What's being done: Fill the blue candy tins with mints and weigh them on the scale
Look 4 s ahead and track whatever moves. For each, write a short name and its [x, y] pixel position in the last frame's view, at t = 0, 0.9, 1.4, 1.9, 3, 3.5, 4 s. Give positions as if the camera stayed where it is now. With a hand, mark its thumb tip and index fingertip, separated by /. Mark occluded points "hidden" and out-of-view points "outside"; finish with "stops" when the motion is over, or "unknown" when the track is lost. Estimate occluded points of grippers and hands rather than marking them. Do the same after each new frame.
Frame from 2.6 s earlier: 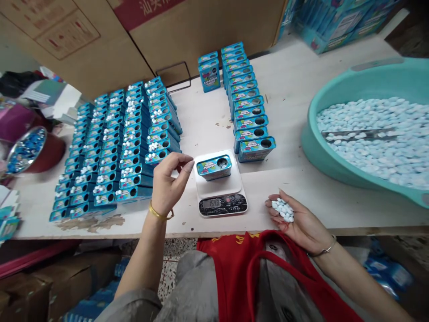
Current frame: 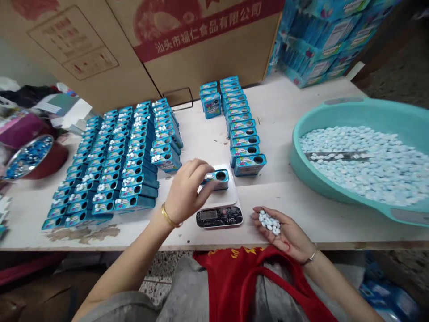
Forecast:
blue candy tin: [214, 180] [213, 179] [213, 179] [213, 179] [205, 113] [206, 106] [211, 108]
handful of white mints: [269, 223] [266, 227] [255, 216] [247, 206] hidden hidden [260, 217]
left hand: [222, 188]/[219, 180] [258, 236]/[261, 224] [220, 198]/[215, 173] [237, 199]/[237, 199] [204, 116]/[205, 106] [207, 112]/[210, 94] [177, 151]/[173, 141]
right hand: [261, 212]/[255, 211] [257, 215]/[251, 210] [250, 204]/[240, 201] [244, 193]/[235, 186] unknown

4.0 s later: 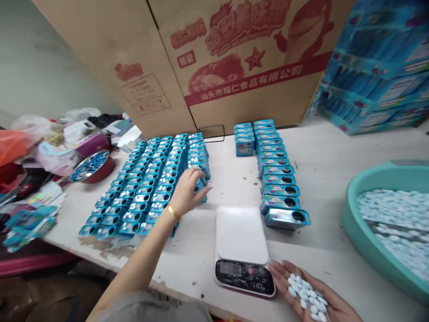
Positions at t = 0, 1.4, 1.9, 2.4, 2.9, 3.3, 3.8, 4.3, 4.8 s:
blue candy tin: [194, 187] [247, 223] [247, 223] [244, 221] [241, 229] [240, 224] [243, 224] stops
handful of white mints: [308, 296] [315, 308] hidden hidden hidden hidden hidden hidden hidden
handful of white mints: hidden hidden hidden hidden [270, 249] [274, 250] [288, 278] hidden hidden
left hand: [212, 186]/[210, 175] [218, 221]/[217, 215] [229, 224]/[227, 213] [246, 242]/[235, 208] [241, 238]/[257, 239] [241, 233]/[237, 217] [253, 256]/[246, 233] outside/[317, 321] [295, 300]/[300, 298]
right hand: [291, 281]/[285, 263] [308, 286]/[290, 269] unknown

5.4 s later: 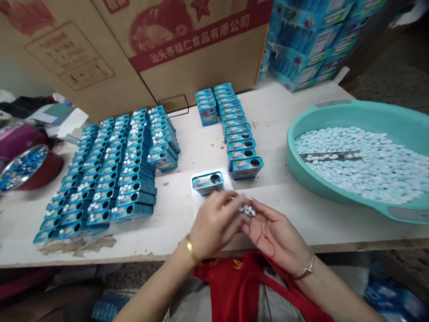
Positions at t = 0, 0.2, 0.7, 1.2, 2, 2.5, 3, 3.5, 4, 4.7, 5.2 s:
blue candy tin: [208, 183] [208, 183] [208, 183] [208, 183] [198, 146] [205, 114] [210, 117] stops
blue candy tin: [162, 160] [162, 160] [162, 160] [162, 160] [162, 160] [162, 160] [157, 160] [211, 185] stops
handful of white mints: [247, 210] [250, 216] [255, 228] [261, 240] hidden hidden [260, 213] [262, 225] hidden hidden hidden
left hand: [240, 211]/[246, 199] [273, 241]/[270, 238] [273, 254]/[269, 252] [257, 238]/[261, 236] [199, 150]/[200, 139] [207, 117]/[206, 104] [162, 163]/[161, 160] [216, 185]/[213, 182] [267, 242]/[269, 235] [225, 193]/[230, 192] [185, 191]/[187, 183]
right hand: [250, 202]/[243, 197] [263, 225]/[259, 218] [264, 244]/[262, 239] [255, 228]/[251, 223] unknown

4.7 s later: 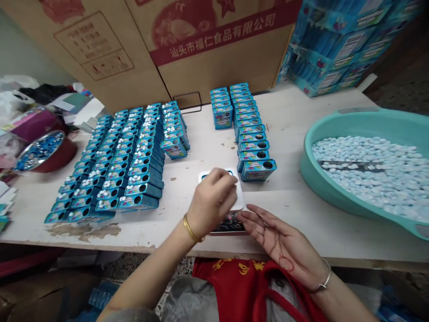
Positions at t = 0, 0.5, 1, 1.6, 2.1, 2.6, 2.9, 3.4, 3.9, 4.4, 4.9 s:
blue candy tin: [217, 182] [217, 182] [217, 182] [229, 187] [222, 191] [228, 193] [220, 183] [220, 183] [220, 183] [227, 187] [222, 184]
handful of white mints: hidden hidden hidden hidden [247, 209] [249, 209] [260, 213] [270, 224] [271, 225] [252, 206] [252, 207]
left hand: [237, 190]/[242, 189] [195, 185]/[198, 177] [197, 189]/[198, 181] [223, 191]/[227, 178] [221, 199]/[235, 197] [218, 198]/[227, 186] [222, 191]/[216, 177] [189, 187]/[187, 173] [204, 196]/[198, 175] [222, 196]/[234, 190] [217, 190]/[217, 178]
right hand: [260, 216]/[249, 207] [274, 217]/[271, 212] [282, 217]/[279, 222] [254, 189]/[243, 195] [241, 192]/[243, 196] [245, 191]/[246, 197] [253, 199]/[249, 198] [263, 211]/[255, 205] [266, 215]/[257, 206] [248, 191]/[242, 185] [251, 194]/[245, 189]

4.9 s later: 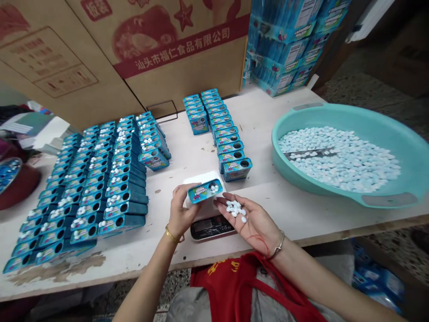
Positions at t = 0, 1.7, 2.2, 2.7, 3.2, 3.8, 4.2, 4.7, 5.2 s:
blue candy tin: [205, 191] [199, 190] [196, 127] stops
blue candy tin: [153, 159] [153, 159] [153, 159] [151, 152] [190, 180] [205, 190] stops
handful of white mints: [236, 209] [253, 228] [251, 221] [249, 215] [258, 226] [261, 230] [262, 235] [259, 234] [250, 224]
left hand: [202, 199]/[199, 187] [223, 210]/[218, 189] [197, 132]/[198, 123] [167, 154]/[157, 146] [195, 182]/[190, 181] [267, 246]/[268, 234] [265, 236]/[262, 235] [251, 225]/[254, 223] [216, 199]/[216, 195]
right hand: [233, 197]/[227, 194] [245, 218]/[244, 214] unknown

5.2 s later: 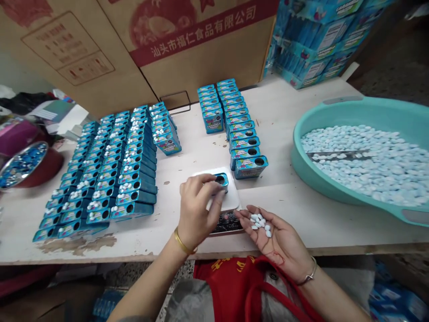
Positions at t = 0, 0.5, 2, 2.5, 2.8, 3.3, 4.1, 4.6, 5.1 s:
blue candy tin: [168, 143] [168, 143] [168, 143] [161, 140] [201, 173] [211, 184] stops
handful of white mints: [260, 224] hidden hidden [267, 226] [272, 231] [272, 237] [270, 239] [252, 216] [254, 214]
left hand: [226, 195]/[227, 191] [283, 243]/[279, 242] [203, 127]/[199, 111] [169, 145]/[170, 141] [203, 172]/[200, 169] [257, 226]/[255, 212] [262, 238]/[263, 238] [218, 185]/[224, 177] [218, 203]/[218, 179]
right hand: [257, 211]/[251, 207] [271, 226]/[265, 219] unknown

